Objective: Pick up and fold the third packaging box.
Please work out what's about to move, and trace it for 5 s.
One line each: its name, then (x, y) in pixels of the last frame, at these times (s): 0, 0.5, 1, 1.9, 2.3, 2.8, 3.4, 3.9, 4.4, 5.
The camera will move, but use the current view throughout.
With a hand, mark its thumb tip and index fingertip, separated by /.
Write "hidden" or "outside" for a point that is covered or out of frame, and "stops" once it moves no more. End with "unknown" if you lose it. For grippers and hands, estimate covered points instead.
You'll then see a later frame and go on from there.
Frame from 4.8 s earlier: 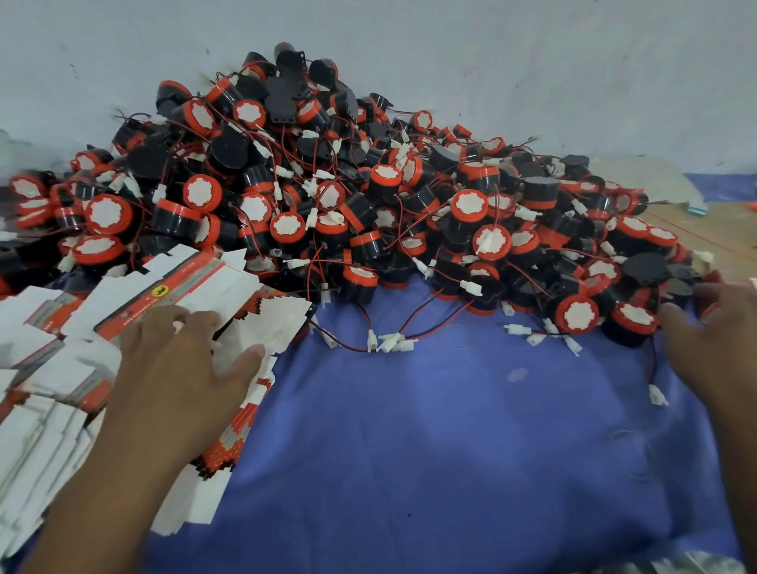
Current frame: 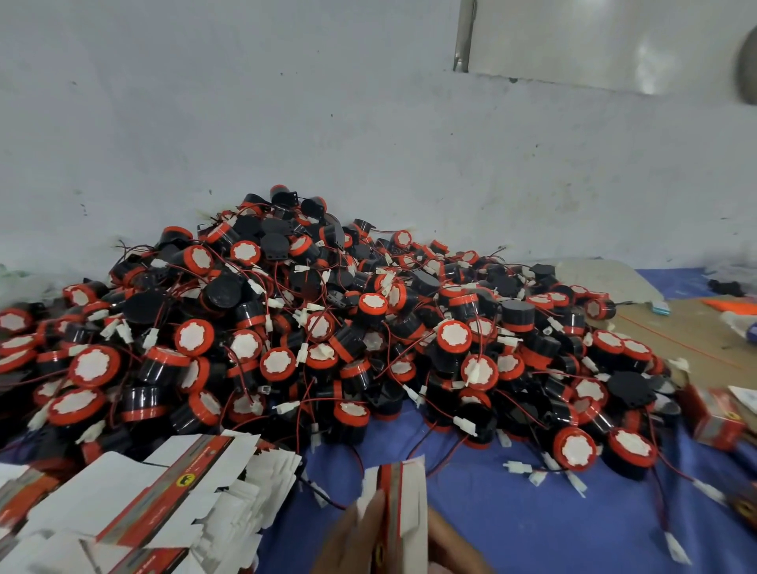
red and white packaging box: hidden (400, 528) (412, 529) (409, 554) (398, 495) (409, 486) (413, 519) (400, 536) (399, 541) (404, 536)

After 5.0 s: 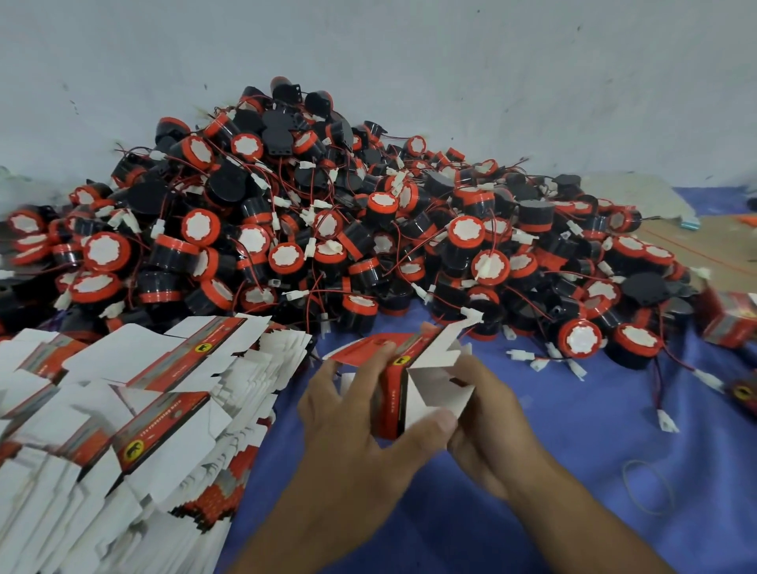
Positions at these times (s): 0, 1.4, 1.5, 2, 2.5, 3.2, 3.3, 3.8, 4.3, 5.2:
red and white packaging box: (408, 385) (425, 413) (418, 410) (374, 378) (401, 380) (398, 397) (402, 400) (401, 401) (404, 416) (408, 411)
left hand: (446, 427)/(405, 341) (420, 425)/(440, 364) (401, 425)/(421, 360) (389, 377)/(358, 329) (428, 412)/(407, 353) (442, 430)/(391, 334) (449, 440)/(394, 327) (450, 441)/(393, 328) (439, 443)/(409, 343) (441, 428)/(400, 340)
right hand: (437, 373)/(405, 345) (427, 348)/(390, 374) (428, 344)/(383, 363) (392, 378)/(377, 340) (406, 391)/(396, 356) (403, 391)/(388, 333) (408, 398)/(386, 337) (406, 383)/(403, 316) (395, 392)/(399, 334) (400, 382)/(393, 322)

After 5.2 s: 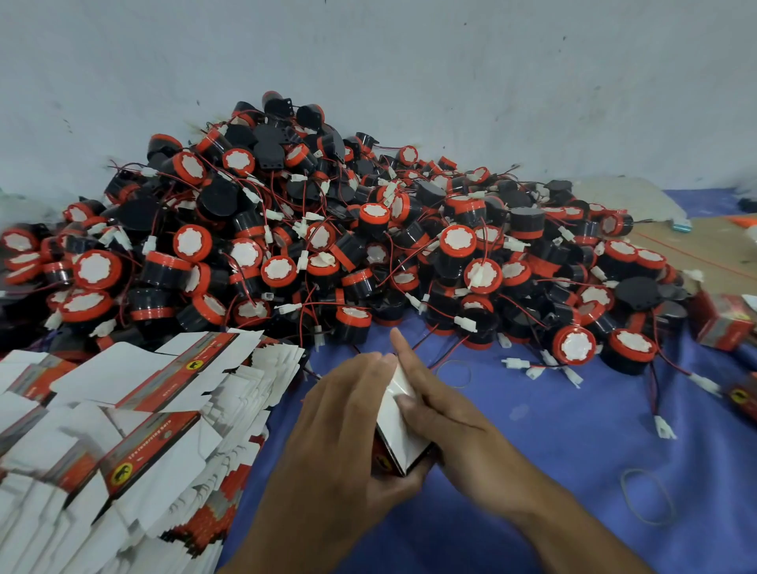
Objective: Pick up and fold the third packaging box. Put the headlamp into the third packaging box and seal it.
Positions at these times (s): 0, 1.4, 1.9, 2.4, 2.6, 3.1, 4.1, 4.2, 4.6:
red and white packaging box: (400, 426) (390, 427) (385, 424) (376, 431) (382, 428) (385, 429) (362, 420) (359, 421) (368, 414)
red and black wired headlamp: (574, 346) (567, 343) (616, 311) (403, 397) (400, 403) (402, 429) (372, 412) (370, 413) (374, 407)
left hand: (433, 442)/(389, 354) (388, 470)/(365, 395) (389, 471)/(357, 400) (384, 468)/(372, 413) (368, 442)/(369, 412) (376, 423)/(386, 399) (365, 435)/(298, 370) (361, 431)/(309, 381) (357, 435)/(352, 398)
right hand: (392, 397)/(384, 336) (542, 359)/(562, 321) (637, 276)/(615, 292) (407, 431)/(387, 388) (406, 430)/(378, 399) (380, 437)/(364, 399) (377, 431)/(371, 419) (371, 438)/(372, 428) (361, 457)/(352, 461)

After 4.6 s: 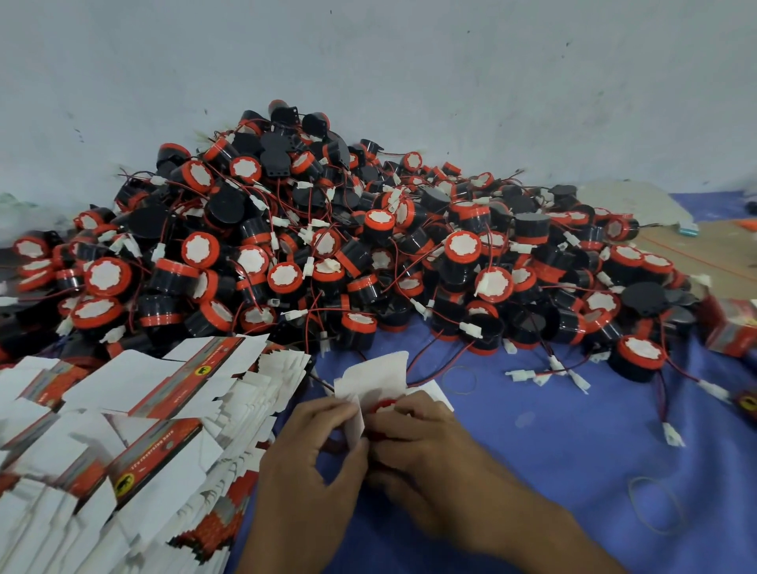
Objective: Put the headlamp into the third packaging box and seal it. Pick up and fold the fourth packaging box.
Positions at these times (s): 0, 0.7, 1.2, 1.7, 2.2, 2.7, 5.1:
red and white packaging box: (374, 420) (393, 433) (384, 448) (385, 449) (383, 448) (382, 444) (736, 352)
red and black wired headlamp: (380, 413) (394, 427) hidden hidden hidden hidden hidden
left hand: (363, 441)/(358, 404) (365, 431)/(374, 423) (376, 452)/(377, 422) (377, 446)/(378, 408) (371, 453)/(376, 420) (371, 465)/(370, 437) unknown
right hand: (368, 464)/(359, 468) (447, 394)/(435, 365) (399, 448)/(395, 428) (396, 434)/(383, 401) (400, 441)/(377, 408) (401, 463)/(379, 407) (433, 402)/(428, 382)

